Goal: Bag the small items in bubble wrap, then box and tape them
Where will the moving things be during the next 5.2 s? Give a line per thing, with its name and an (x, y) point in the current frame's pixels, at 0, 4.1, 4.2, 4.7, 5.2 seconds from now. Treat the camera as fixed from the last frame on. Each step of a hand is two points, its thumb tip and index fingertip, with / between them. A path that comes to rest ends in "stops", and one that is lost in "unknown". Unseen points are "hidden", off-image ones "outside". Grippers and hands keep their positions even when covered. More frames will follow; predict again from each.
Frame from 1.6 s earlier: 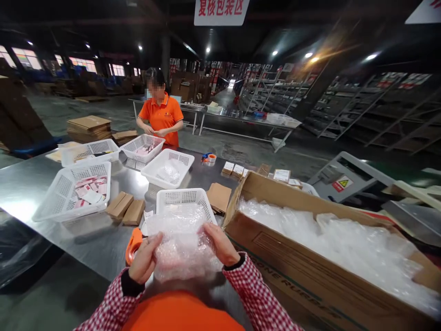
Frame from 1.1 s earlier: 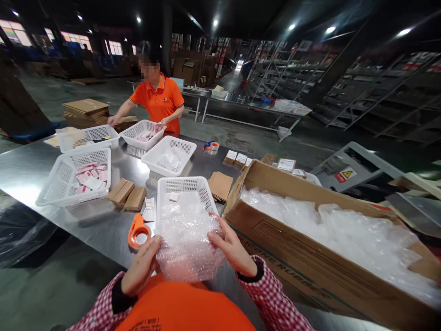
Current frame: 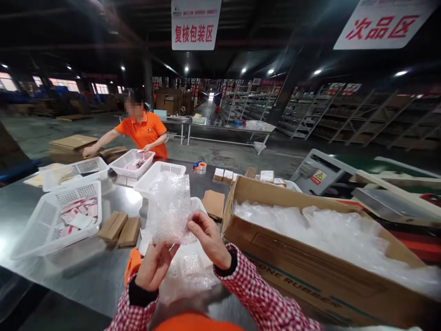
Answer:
small bubble wrap bag: (170, 210) (180, 224) (176, 230) (157, 254) (138, 258)
left hand: (163, 237)/(163, 227) (166, 219)/(161, 217) (153, 223)/(144, 222) (141, 253)/(145, 239) (127, 254)/(127, 265)
right hand: (188, 222)/(187, 224) (199, 221)/(196, 225) (194, 225)/(192, 229) (161, 244)/(165, 245) unknown

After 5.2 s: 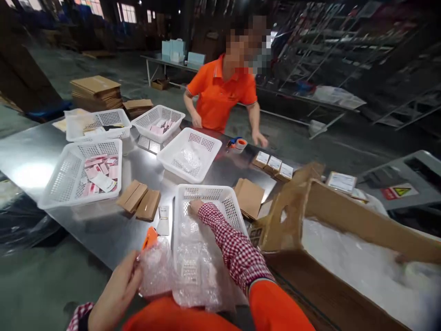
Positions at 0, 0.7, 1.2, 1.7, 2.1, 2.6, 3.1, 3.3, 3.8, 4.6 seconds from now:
small bubble wrap bag: (156, 268) (168, 267) (175, 257) outside outside outside (227, 301) (241, 269) (217, 263) (227, 281)
small pale packaged item: hidden (176, 251) (205, 255) (213, 278) (220, 302) (215, 309) (189, 267) (201, 273) (222, 295) (237, 325)
left hand: (144, 261)/(143, 272) (171, 226)/(167, 232) (209, 276)/(207, 271) outside/(277, 327) outside/(227, 292) outside/(229, 298) (191, 264)/(197, 254) (200, 260)/(204, 252) (213, 277)/(217, 264) (245, 303)/(241, 290)

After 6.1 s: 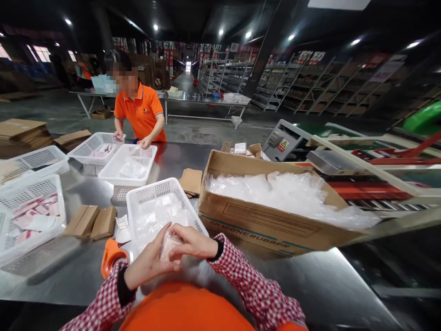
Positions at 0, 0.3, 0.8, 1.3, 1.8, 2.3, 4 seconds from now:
small bubble wrap bag: (170, 246) (172, 253) (175, 230) (176, 228) (171, 231) (173, 235) (234, 256)
small pale packaged item: (170, 246) (163, 244) (163, 219) (164, 217) (163, 222) (171, 233) (234, 256)
left hand: (174, 263)/(173, 224) (167, 249)/(171, 231) (163, 220)/(163, 207) (159, 213)/(164, 206) (159, 215)/(161, 208) (173, 243)/(171, 221) unknown
right hand: (168, 257)/(167, 243) (169, 244)/(167, 225) (177, 236)/(180, 210) (182, 225)/(179, 214) (189, 236)/(177, 241) (180, 234)/(179, 235) (241, 253)/(234, 248)

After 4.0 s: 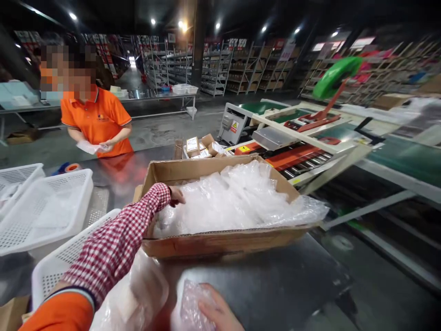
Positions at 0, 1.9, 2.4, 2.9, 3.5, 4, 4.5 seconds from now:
small bubble wrap bag: (195, 308) hidden hidden outside hidden hidden hidden

